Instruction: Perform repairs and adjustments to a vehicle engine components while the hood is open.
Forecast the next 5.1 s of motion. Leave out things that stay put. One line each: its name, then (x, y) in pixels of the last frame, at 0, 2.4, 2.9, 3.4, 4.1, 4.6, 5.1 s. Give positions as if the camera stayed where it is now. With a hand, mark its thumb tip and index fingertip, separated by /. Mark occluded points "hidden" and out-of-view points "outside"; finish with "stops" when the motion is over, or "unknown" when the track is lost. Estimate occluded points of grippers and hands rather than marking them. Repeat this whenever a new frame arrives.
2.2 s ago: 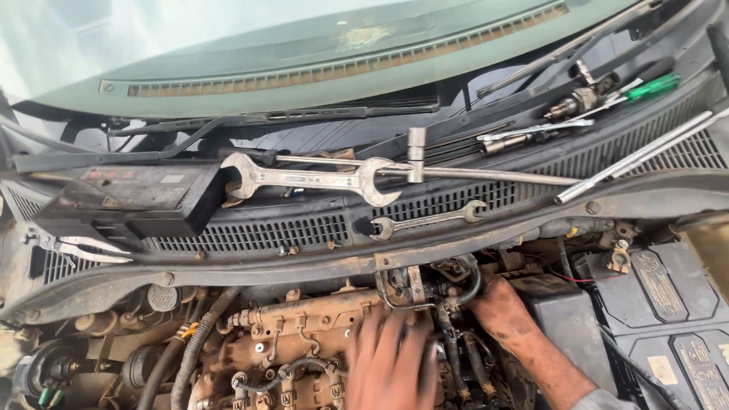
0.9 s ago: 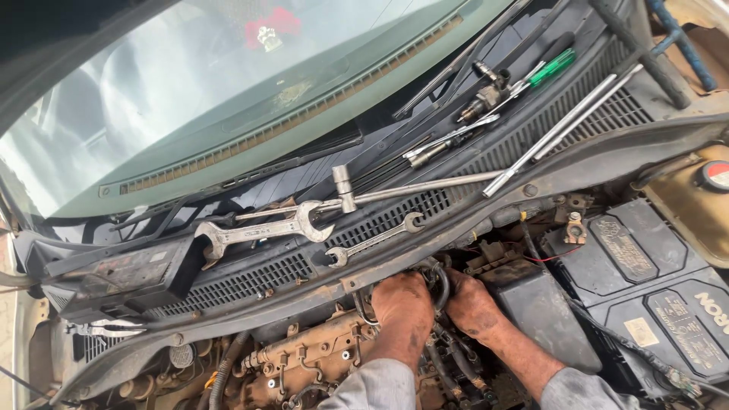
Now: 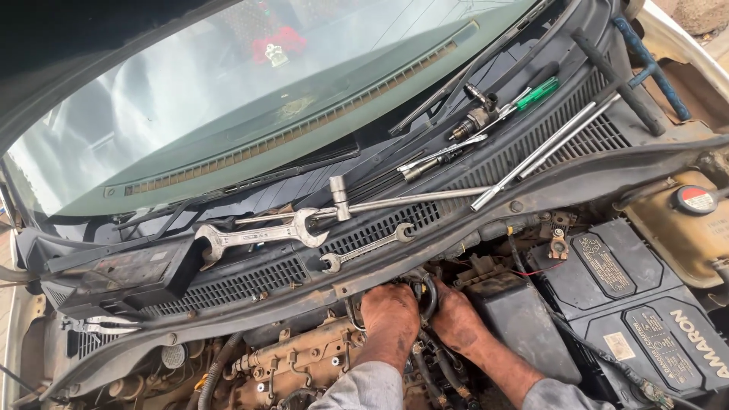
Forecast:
curved black rubber hose: (432, 296) (402, 302) (402, 302) (400, 296) (395, 287) stops
left hand: (403, 319)/(401, 311) outside (387, 328)/(371, 318) (377, 308)/(354, 300) (372, 311)/(373, 302) (409, 323)/(379, 293) outside/(408, 398)
right hand: (433, 309)/(423, 282) (402, 318)/(389, 284) (402, 311)/(392, 289) (394, 313)/(391, 299) (404, 309)/(401, 306) (405, 304)/(406, 304) (400, 315)/(410, 310)

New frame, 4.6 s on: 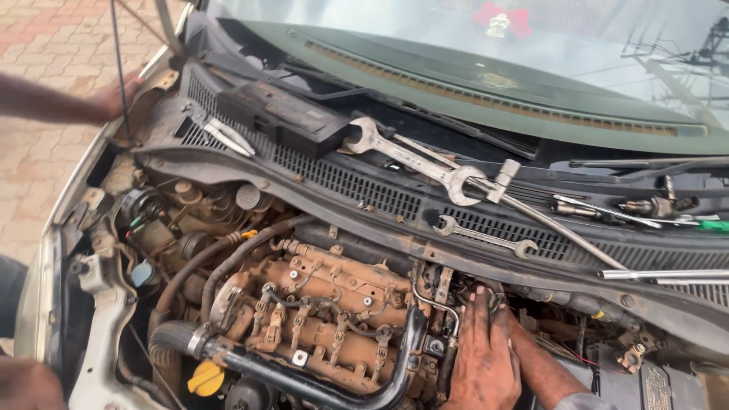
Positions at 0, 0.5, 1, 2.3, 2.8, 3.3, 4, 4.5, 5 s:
left hand: (508, 344)/(494, 301) outside/(429, 396) (555, 340)/(549, 310) (658, 327)/(645, 310) outside (397, 406)/(392, 392) (483, 293)/(476, 282) (466, 267)/(460, 261) (463, 268)/(457, 261)
right hand: (456, 319)/(453, 319) (460, 326)/(467, 328) (465, 317)/(462, 298) (466, 299)/(465, 287) (465, 321)/(465, 311) (457, 314)/(458, 309) (467, 308)/(473, 296) (458, 302)/(468, 278) (464, 310)/(472, 289)

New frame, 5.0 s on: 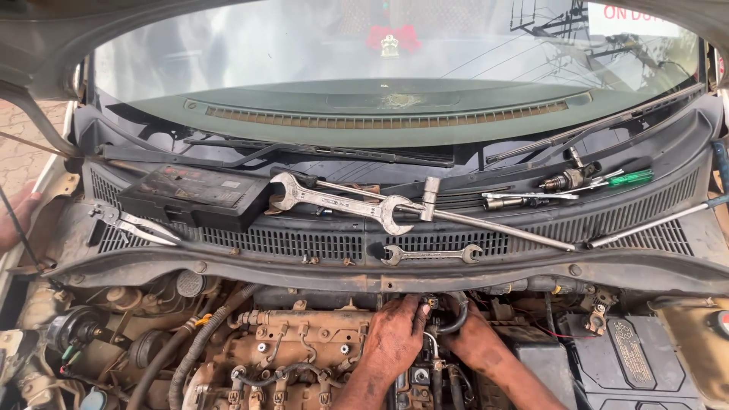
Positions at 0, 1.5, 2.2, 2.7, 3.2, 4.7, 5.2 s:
curved black rubber hose: (461, 314) (487, 302) stops
left hand: (426, 307)/(419, 297) (425, 312)/(430, 297) (420, 322)/(431, 314) (420, 320)/(434, 299) (422, 317)/(422, 306) (422, 316)/(418, 300) (422, 317)/(418, 298)
right hand: (443, 338)/(446, 312) (486, 335)/(509, 308) (446, 340)/(453, 310) (443, 336)/(446, 303) (447, 337)/(441, 304) (442, 335)/(434, 303) (447, 337)/(438, 300)

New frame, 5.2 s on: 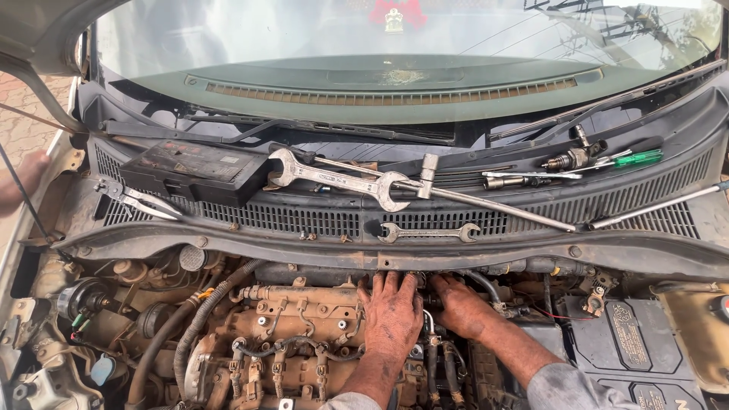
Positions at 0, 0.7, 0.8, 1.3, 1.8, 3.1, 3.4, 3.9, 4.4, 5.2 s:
left hand: (415, 296)/(411, 278) (415, 295)/(411, 281) (414, 295)/(411, 280) (414, 296)/(410, 280) (414, 296)/(410, 280) (414, 297)/(412, 279) (413, 298)/(412, 279) (413, 298)/(416, 285) (414, 301)/(420, 286) (427, 304)/(431, 297)
right hand: (440, 317)/(432, 281) (437, 315)/(429, 285) (436, 317)/(428, 288) (439, 316)/(427, 286) (440, 316)/(426, 289) (436, 314)/(425, 288) (440, 314)/(431, 285) (432, 311)/(428, 289) (442, 308)/(446, 291) (448, 310)/(448, 290)

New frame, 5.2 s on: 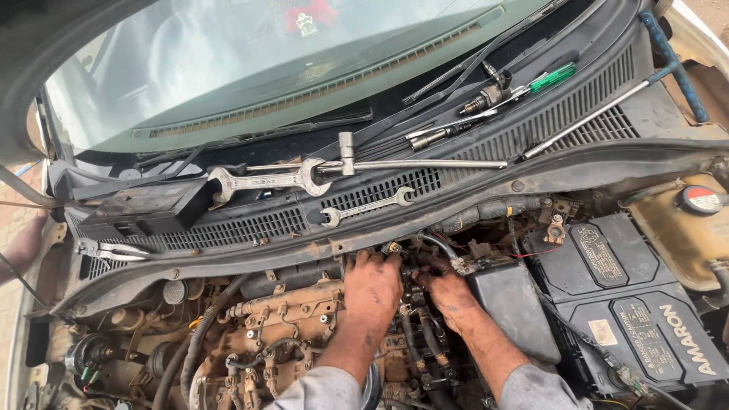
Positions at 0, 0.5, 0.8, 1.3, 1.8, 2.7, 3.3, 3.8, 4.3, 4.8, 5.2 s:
curved black rubber hose: (442, 244) (442, 244) (442, 244) (442, 244) (442, 244) (442, 244) (432, 254) (428, 237) (439, 243) (445, 247) (445, 247)
left hand: (385, 274)/(389, 267) (386, 271)/(385, 255) (393, 278)/(392, 255) (400, 276)/(394, 264) (398, 284)/(400, 267) (437, 302)/(426, 277) (420, 309)/(423, 298) (382, 267)/(377, 252) (407, 277)/(395, 259) (412, 277)/(398, 270) (409, 278)/(398, 273)
right hand: (414, 276)/(415, 259) (412, 276)/(415, 257) (405, 273)/(415, 241) (407, 257)/(407, 245) (421, 249)/(424, 241) (430, 279)/(427, 281) (430, 278)/(447, 262) (437, 251)/(443, 245) (443, 281)/(442, 261) (423, 274)/(421, 271) (422, 274)/(423, 270)

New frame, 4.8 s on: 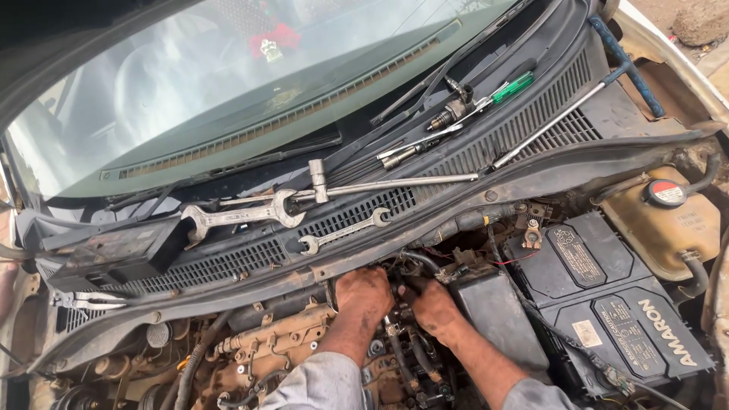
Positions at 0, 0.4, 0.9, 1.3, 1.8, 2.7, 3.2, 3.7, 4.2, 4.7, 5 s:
right hand: (401, 289)/(400, 285) (400, 288)/(402, 283) (399, 288)/(402, 284) (400, 296)/(403, 281) (405, 295)/(401, 285) (401, 297)/(402, 281) (403, 295)/(401, 281) (399, 295)/(401, 281) (397, 293)/(396, 276) (394, 292)/(394, 275) (396, 289)/(392, 271)

